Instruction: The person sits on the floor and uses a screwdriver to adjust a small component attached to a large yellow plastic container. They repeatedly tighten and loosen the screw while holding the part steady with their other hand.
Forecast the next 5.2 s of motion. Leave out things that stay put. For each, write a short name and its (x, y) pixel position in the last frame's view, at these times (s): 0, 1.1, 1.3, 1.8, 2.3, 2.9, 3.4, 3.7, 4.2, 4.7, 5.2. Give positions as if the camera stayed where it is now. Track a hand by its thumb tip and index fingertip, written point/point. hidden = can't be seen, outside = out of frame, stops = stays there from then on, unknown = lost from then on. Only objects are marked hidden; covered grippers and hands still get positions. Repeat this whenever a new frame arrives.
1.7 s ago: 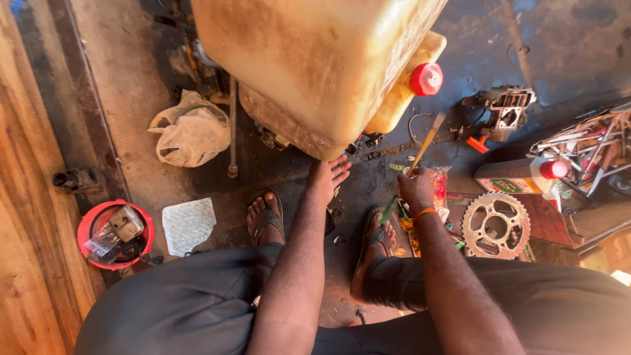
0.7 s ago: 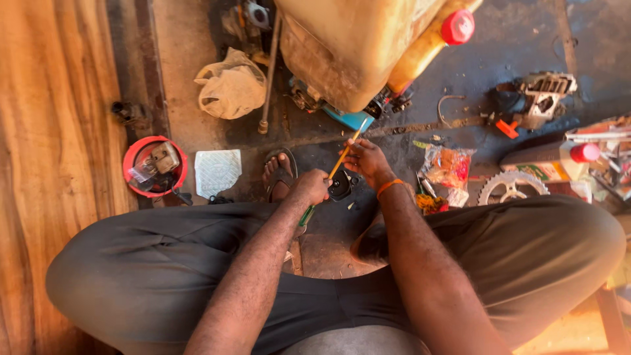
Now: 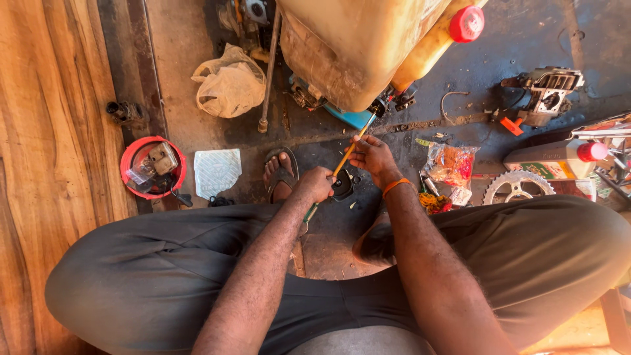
left hand: (335, 178)/(334, 184) (337, 176)/(328, 168) (339, 168)/(337, 177) (344, 172)/(336, 172) (347, 168)/(337, 170) (317, 182)/(328, 199) (323, 188)/(331, 206) (328, 188)/(312, 187) (335, 196)/(321, 197) (329, 197)/(324, 205) (324, 195)/(320, 204)
right hand: (354, 133)/(349, 140) (346, 131)/(347, 139) (349, 131)/(340, 130) (348, 130)/(344, 133) (348, 132)/(346, 137) (355, 129)/(344, 122) (360, 121)/(353, 120) (354, 120)/(354, 127) (357, 121)/(352, 121) (347, 118)/(343, 119) (348, 119)/(345, 121)

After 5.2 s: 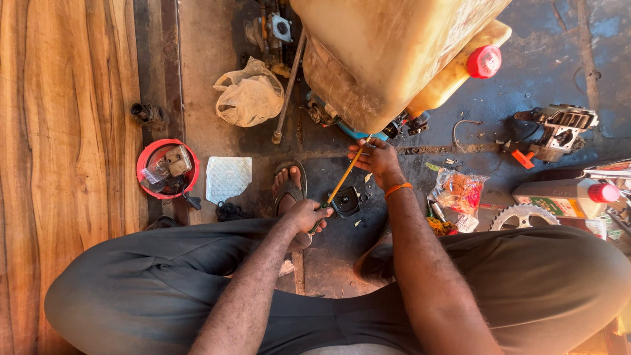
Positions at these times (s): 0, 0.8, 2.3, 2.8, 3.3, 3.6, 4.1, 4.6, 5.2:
long yellow screwdriver with green handle: (340, 184) (332, 177) (328, 173) (330, 174) stops
left hand: (332, 210)/(326, 218) (326, 198)/(313, 193) (319, 193)/(303, 185) (323, 199)/(309, 189) (330, 201)/(314, 191) (322, 199)/(321, 211) (324, 199)/(314, 199) (324, 196)/(312, 196) (318, 193)/(317, 210)
right hand: (361, 139)/(358, 140) (357, 143)/(353, 144) (347, 143)/(350, 150) (349, 142)/(351, 147) (349, 146)/(349, 150) (359, 140)/(348, 139) (356, 142)/(348, 140) (353, 141)/(349, 144) (357, 137)/(352, 139)

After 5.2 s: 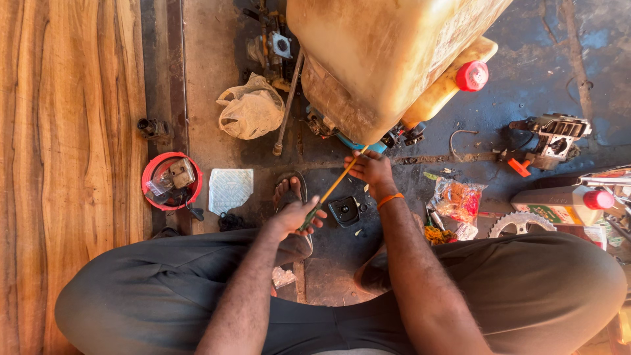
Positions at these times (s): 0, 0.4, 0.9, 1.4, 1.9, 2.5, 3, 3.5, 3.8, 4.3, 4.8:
long yellow screwdriver with green handle: (333, 187) (329, 185) (339, 192) (335, 189) (340, 188) (347, 187) stops
left hand: (320, 203)/(319, 220) (320, 204)/(315, 212) (321, 206)/(321, 219) (318, 201)/(327, 218) (333, 207)/(325, 206) (332, 209)/(331, 216) (330, 210)/(332, 216) (338, 209)/(326, 205) (324, 210)/(330, 226) (327, 206)/(332, 225) (328, 206)/(329, 216)
right hand: (356, 149)/(352, 150) (353, 150)/(354, 156) (358, 148)/(354, 150) (361, 145)/(357, 146) (361, 150)/(357, 149) (367, 152)/(368, 157) (365, 152)/(369, 158) (356, 157)/(356, 162) (365, 156)/(355, 150) (362, 157)/(354, 154) (366, 156)/(359, 157)

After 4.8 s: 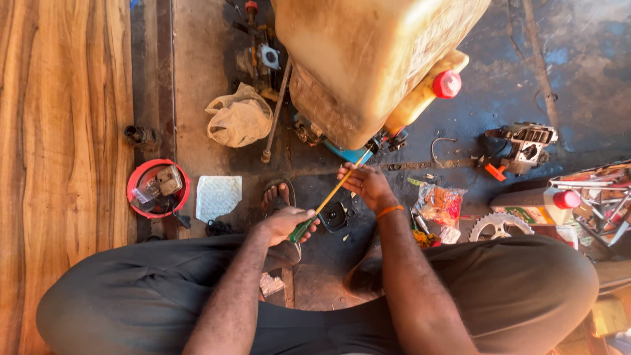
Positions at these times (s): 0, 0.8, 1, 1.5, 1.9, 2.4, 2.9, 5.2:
long yellow screwdriver with green handle: (332, 193) (327, 192) (325, 188) (324, 186) (329, 191) (332, 190) (376, 197) (622, 152)
large yellow plastic sprayer tank with engine: (365, 59) (365, 59) (365, 59) (365, 59) (365, 59) (365, 59) (382, 23) hidden
left hand: (316, 212)/(317, 223) (309, 208)/(310, 224) (312, 209)/(306, 215) (309, 212)/(301, 218) (308, 208)/(312, 225) (319, 214)/(307, 219) outside unknown
right hand: (352, 163)/(345, 165) (346, 161)/(343, 166) (350, 162)/(342, 160) (352, 158)/(346, 159) (352, 158)/(347, 158) (337, 163)/(328, 171) (367, 192)/(361, 196) (554, 198)/(546, 184)

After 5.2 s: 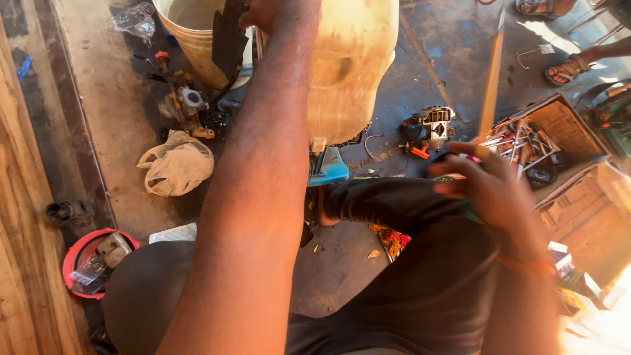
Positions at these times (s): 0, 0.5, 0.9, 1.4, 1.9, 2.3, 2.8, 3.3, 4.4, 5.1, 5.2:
long yellow screwdriver with green handle: (488, 113) (517, 183) (490, 234) (390, 190) (390, 192) (387, 189) (385, 184) (388, 186) (385, 191) (384, 185) (383, 190)
right hand: (457, 160)/(450, 151) (485, 234)/(511, 214) (481, 276)/(500, 257) (399, 215)/(405, 198) (398, 213)/(403, 200) (397, 213)/(402, 199) (394, 213)/(402, 201) (403, 197)/(400, 200) (391, 206)/(397, 211) (396, 195)/(392, 209) (390, 201)/(387, 211)

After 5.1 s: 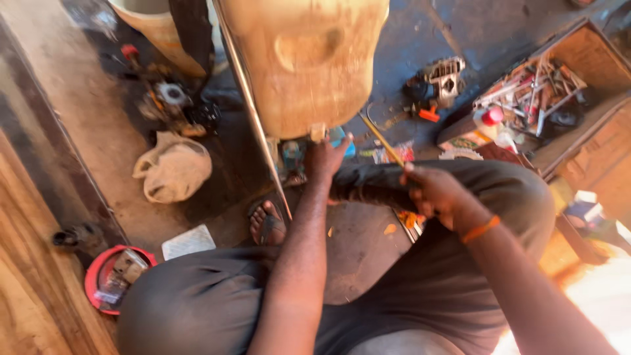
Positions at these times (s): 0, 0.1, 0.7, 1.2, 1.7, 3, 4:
long yellow screwdriver with green handle: (393, 156) (392, 161) (380, 172) (378, 170) (384, 163) (379, 165) (419, 162)
large yellow plastic sprayer tank with engine: (306, 49) (305, 52) (305, 60) (306, 65) (308, 60) (306, 66) (305, 64)
left hand: (352, 137)/(328, 137) (354, 136)/(326, 137) (365, 133)/(323, 138) (366, 134)/(318, 135) (355, 130)/(323, 127) (343, 136)/(328, 139) (320, 116)/(315, 112)
right hand: (408, 165)/(404, 181) (401, 173)/(399, 184) (384, 186)/(390, 185) (386, 189)/(391, 188) (387, 187)/(396, 176) (384, 185)/(390, 174) (450, 191)/(432, 199)

